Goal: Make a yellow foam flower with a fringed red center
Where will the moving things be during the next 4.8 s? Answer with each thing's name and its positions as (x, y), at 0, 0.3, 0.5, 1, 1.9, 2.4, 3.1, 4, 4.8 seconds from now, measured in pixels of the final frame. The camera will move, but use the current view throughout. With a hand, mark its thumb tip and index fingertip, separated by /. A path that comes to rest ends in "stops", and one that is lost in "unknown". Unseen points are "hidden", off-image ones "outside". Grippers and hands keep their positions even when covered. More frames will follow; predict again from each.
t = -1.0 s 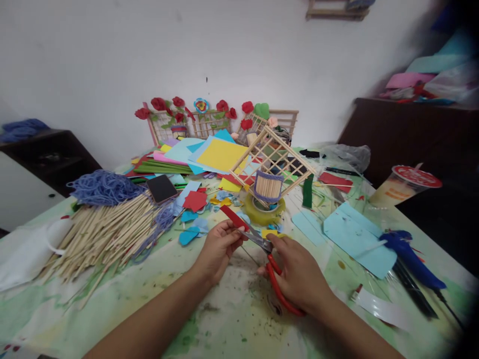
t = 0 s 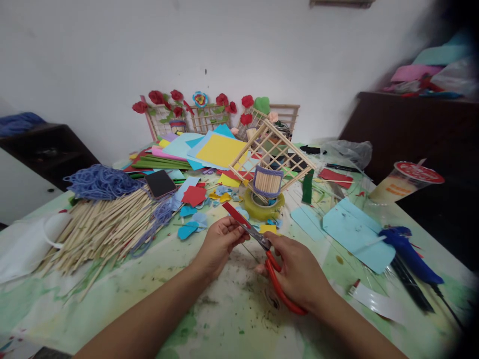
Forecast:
red foam strip: (236, 216) (235, 217) (236, 216) (237, 216) (236, 220) (238, 222) (239, 225) (240, 227) (243, 230)
left hand: (248, 227)/(247, 223) (248, 226)/(249, 222) (248, 227)/(248, 222) (247, 226)/(247, 224) (238, 217)/(241, 216) (241, 219)/(242, 220) (240, 218)/(241, 218) (238, 217)/(237, 219) (242, 219)/(241, 222)
right hand: (258, 265)/(261, 236) (259, 265)/(260, 238) (260, 264)/(259, 240) (263, 262)/(260, 252) (256, 265)/(262, 256) (256, 266)/(260, 252) stops

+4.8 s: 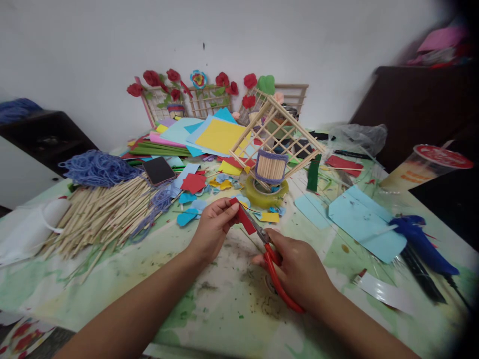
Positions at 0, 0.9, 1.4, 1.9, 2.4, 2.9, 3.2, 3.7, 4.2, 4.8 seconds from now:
red-handled scissors: (268, 246) (269, 246) (277, 240) (282, 220) (298, 221) (287, 228) (281, 239) (299, 216) (278, 230) (276, 240)
red foam strip: (243, 216) (247, 219) (250, 222) (249, 219) (264, 241) (260, 245) (268, 255) (260, 278) (236, 218) (238, 223)
left hand: (242, 205)/(241, 208) (245, 211)/(244, 212) (251, 217)/(247, 214) (254, 224)/(248, 216) (258, 236)/(262, 242) (246, 229)/(254, 224) (272, 254)/(270, 252) (259, 278)/(262, 280) (245, 208)/(241, 208) (250, 215)/(248, 212)
right hand: (256, 254)/(260, 240) (255, 255)/(265, 247) (265, 241)/(267, 239) (265, 235)/(266, 215) (280, 231)/(280, 214) (278, 247)/(269, 224) (275, 253)/(263, 230) (285, 223)/(284, 208) (273, 240)/(275, 218) (264, 251)/(268, 220)

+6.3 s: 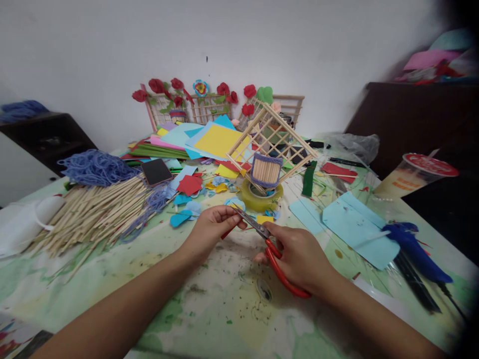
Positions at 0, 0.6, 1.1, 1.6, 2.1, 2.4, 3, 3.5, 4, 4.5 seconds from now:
left hand: (244, 216)/(244, 219) (243, 215)/(243, 218) (241, 214)/(240, 213) (242, 215)/(239, 213) (241, 214)/(240, 216) (242, 214)/(240, 215) (242, 214)/(239, 212) stops
right hand: (260, 252)/(263, 239) (263, 250)/(264, 236) (261, 251)/(263, 227) (257, 253)/(265, 240) (258, 252)/(264, 239) (257, 254)/(265, 239) (260, 252)/(264, 237) (259, 252)/(266, 241) (258, 253)/(264, 238) (257, 255)/(263, 235)

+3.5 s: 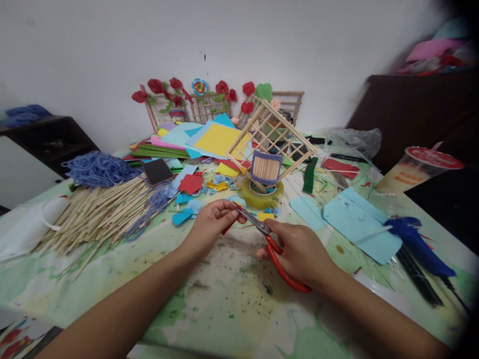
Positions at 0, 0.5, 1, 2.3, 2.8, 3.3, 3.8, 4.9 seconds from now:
right hand: (260, 248)/(267, 237) (258, 249)/(265, 234) (258, 251)/(263, 231) (260, 248)/(264, 230) (257, 250)/(263, 228) stops

